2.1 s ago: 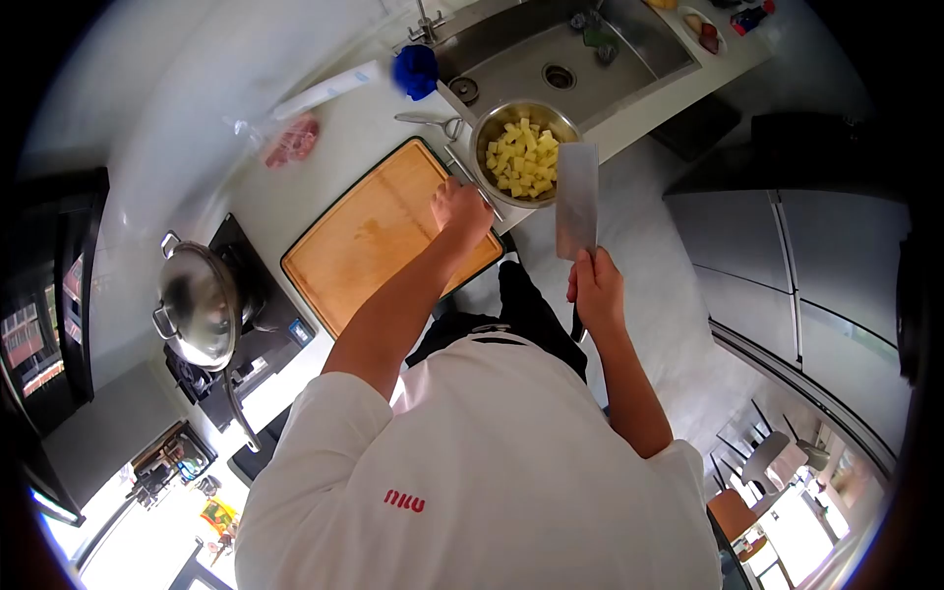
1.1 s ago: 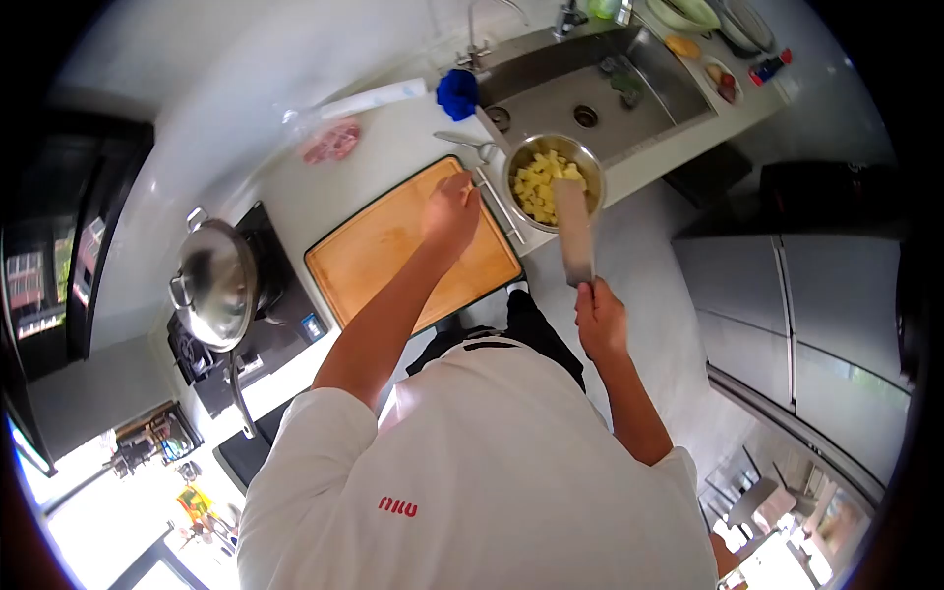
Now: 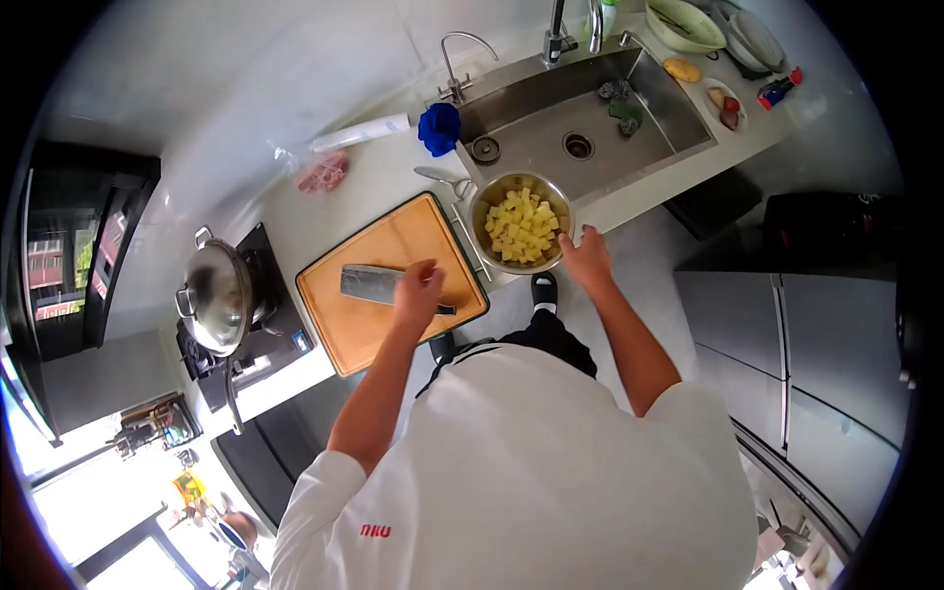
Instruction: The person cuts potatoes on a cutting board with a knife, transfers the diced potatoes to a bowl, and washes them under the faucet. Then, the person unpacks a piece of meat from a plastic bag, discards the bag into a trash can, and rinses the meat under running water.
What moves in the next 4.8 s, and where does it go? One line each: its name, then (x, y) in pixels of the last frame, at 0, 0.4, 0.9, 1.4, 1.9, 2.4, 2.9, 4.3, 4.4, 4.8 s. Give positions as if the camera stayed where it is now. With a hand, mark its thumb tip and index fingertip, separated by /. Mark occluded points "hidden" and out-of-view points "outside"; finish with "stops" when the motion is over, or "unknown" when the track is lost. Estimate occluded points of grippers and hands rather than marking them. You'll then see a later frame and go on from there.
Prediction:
steel bowl of diced potatoes: (522, 223) (537, 209) (575, 174) (564, 169) (575, 111) (580, 99) (587, 107) (584, 117) stops
left hand: (441, 271)/(432, 264) (480, 259)/(465, 256) (498, 232)/(487, 231) (547, 188)/(543, 201) (572, 130)/(573, 135) (579, 116)/(579, 120) (581, 127)/(580, 129) (579, 133)/(578, 137) stops
right hand: (569, 237)/(585, 226) (581, 215)/(576, 216) (614, 188)/(606, 193) (607, 172)/(600, 183) (579, 38)/(563, 23) (591, 97)/(574, 76) (591, 125)/(575, 100) (589, 131)/(575, 110) (585, 122)/(572, 103) (600, 126)/(588, 110)

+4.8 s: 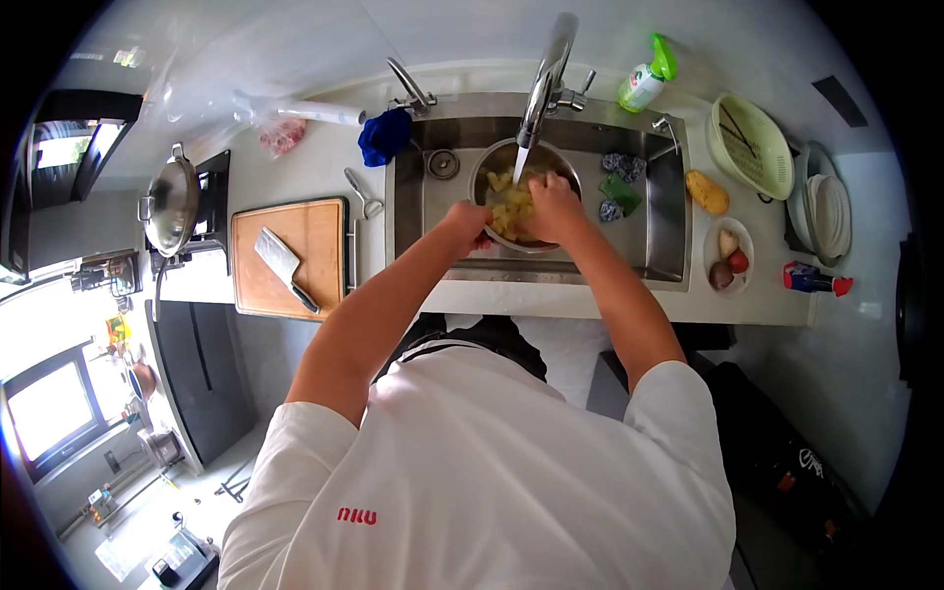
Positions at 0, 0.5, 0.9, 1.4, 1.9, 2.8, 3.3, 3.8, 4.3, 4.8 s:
left hand: (493, 216)/(496, 215) (499, 218)/(501, 218) (495, 218)/(499, 217) (487, 221)/(491, 220) (492, 225)/(497, 225) stops
right hand: (529, 215)/(528, 190) (505, 223)/(504, 183) (506, 225)/(518, 188) (508, 219)/(508, 181) (507, 207)/(520, 178) (496, 220)/(503, 183) (500, 228)/(510, 188) (512, 229)/(508, 192) (511, 226)/(521, 187) (519, 229)/(534, 185)

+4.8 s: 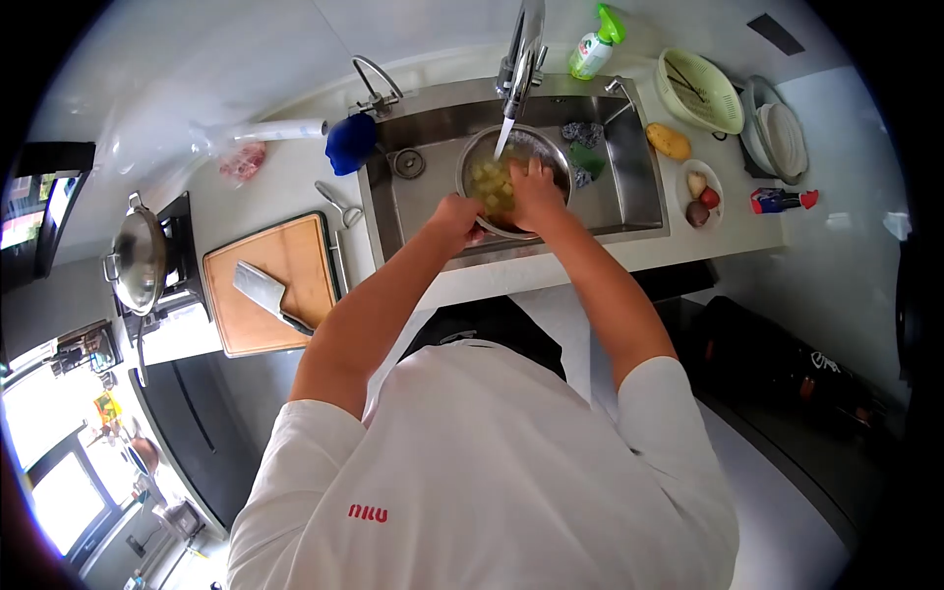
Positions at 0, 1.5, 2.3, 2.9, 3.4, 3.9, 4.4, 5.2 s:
steel bowl of diced potatoes: (515, 180) (532, 186) (564, 189) (596, 183) (596, 174) (598, 177) (602, 170) (604, 167)
left hand: (481, 206)/(484, 209) (531, 202)/(516, 164) (595, 208)/(580, 160) (598, 203)/(590, 159) (605, 194)/(596, 151) (612, 198)/(604, 153) (620, 195)/(610, 148) (629, 187)/(615, 139)
right hand: (507, 205)/(513, 160) (569, 198)/(566, 205) (609, 196)/(606, 203) (637, 188)/(635, 194) (637, 175)/(638, 181) (637, 173)/(638, 179) (638, 160)/(638, 163) (634, 150)/(638, 157)

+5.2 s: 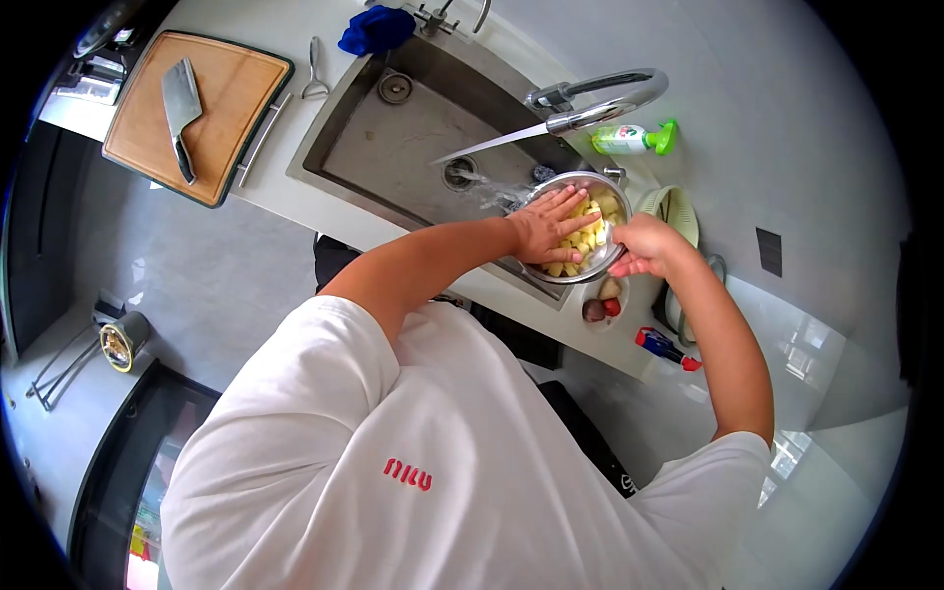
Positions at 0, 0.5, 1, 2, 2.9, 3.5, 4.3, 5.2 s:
steel bowl of diced potatoes: (574, 227) (573, 222) (553, 202) (494, 181) (498, 181) (498, 180) (492, 175) (504, 179)
left hand: (578, 258)/(597, 215) (582, 254)/(601, 212) (560, 229)/(577, 190) (455, 166)/(448, 172) (460, 176)/(451, 172) (457, 175)/(447, 172) (453, 169)/(444, 172) (468, 174)/(458, 171)
right hand: (611, 236)/(606, 242) (608, 228)/(604, 234) (593, 216)/(589, 221) (516, 218)/(510, 211) (460, 191)/(465, 158) (465, 196)/(487, 164) (475, 192)/(479, 162) (469, 195)/(478, 165)

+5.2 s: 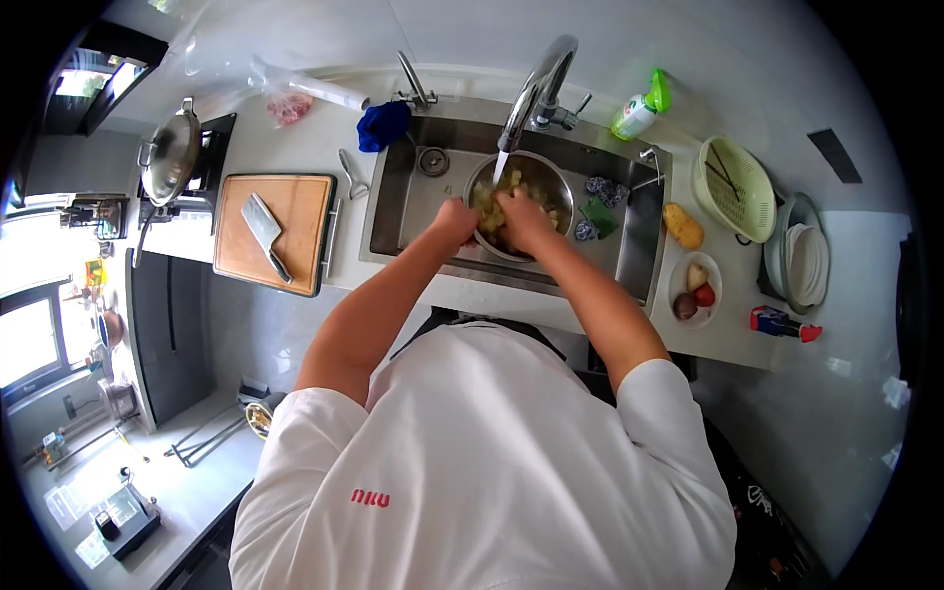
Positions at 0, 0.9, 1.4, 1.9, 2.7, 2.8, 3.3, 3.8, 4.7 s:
steel bowl of diced potatoes: (519, 206) (512, 207) (516, 212) (506, 213) (504, 219) (504, 217) (509, 223) (502, 221) (498, 203)
left hand: (483, 215)/(478, 216) (474, 221)/(472, 219) (476, 225)/(472, 223) (470, 228)/(467, 222) (466, 232)/(467, 228) (466, 231)/(465, 229) (474, 234)/(470, 230) (466, 232)/(466, 229) (461, 223)/(462, 220)
right hand: (502, 231)/(501, 202) (510, 222)/(508, 193) (493, 235)/(492, 200) (497, 228)/(502, 188) (510, 238)/(499, 205) (510, 253)/(512, 206) (495, 248)/(485, 219) (499, 227)/(496, 198) (546, 214)/(551, 213)

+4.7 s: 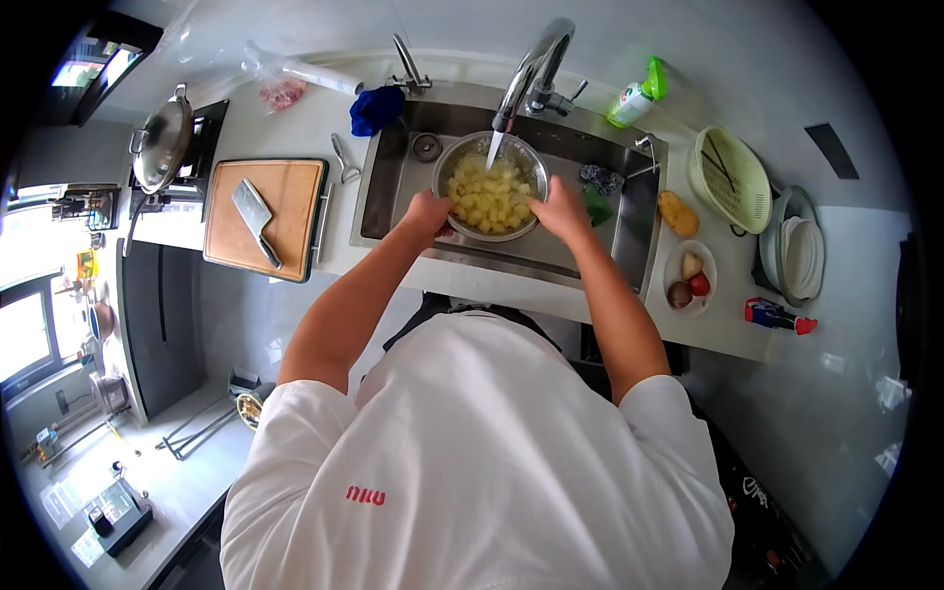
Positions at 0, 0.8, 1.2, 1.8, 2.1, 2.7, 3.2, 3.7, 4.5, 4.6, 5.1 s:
steel bowl of diced potatoes: (491, 186) (535, 202) (568, 225) (579, 230) (586, 223) (592, 211) (598, 202) (606, 199) (599, 195) (605, 196) (597, 195)
left hand: (454, 206)/(454, 203) (500, 214)/(499, 181) (567, 246)/(576, 201) (587, 261)/(594, 209) (596, 252)/(598, 198) (609, 233)/(603, 182) unknown
right hand: (540, 198)/(545, 197) (564, 229)/(562, 230) (598, 252)/(595, 252) (613, 252)/(608, 256) (619, 241)/(617, 242) (623, 216)/(623, 218) (632, 206)/(627, 210) (638, 199)/(636, 203) (625, 187)/(627, 184) (629, 186)/(636, 179) (623, 182)/(620, 175)

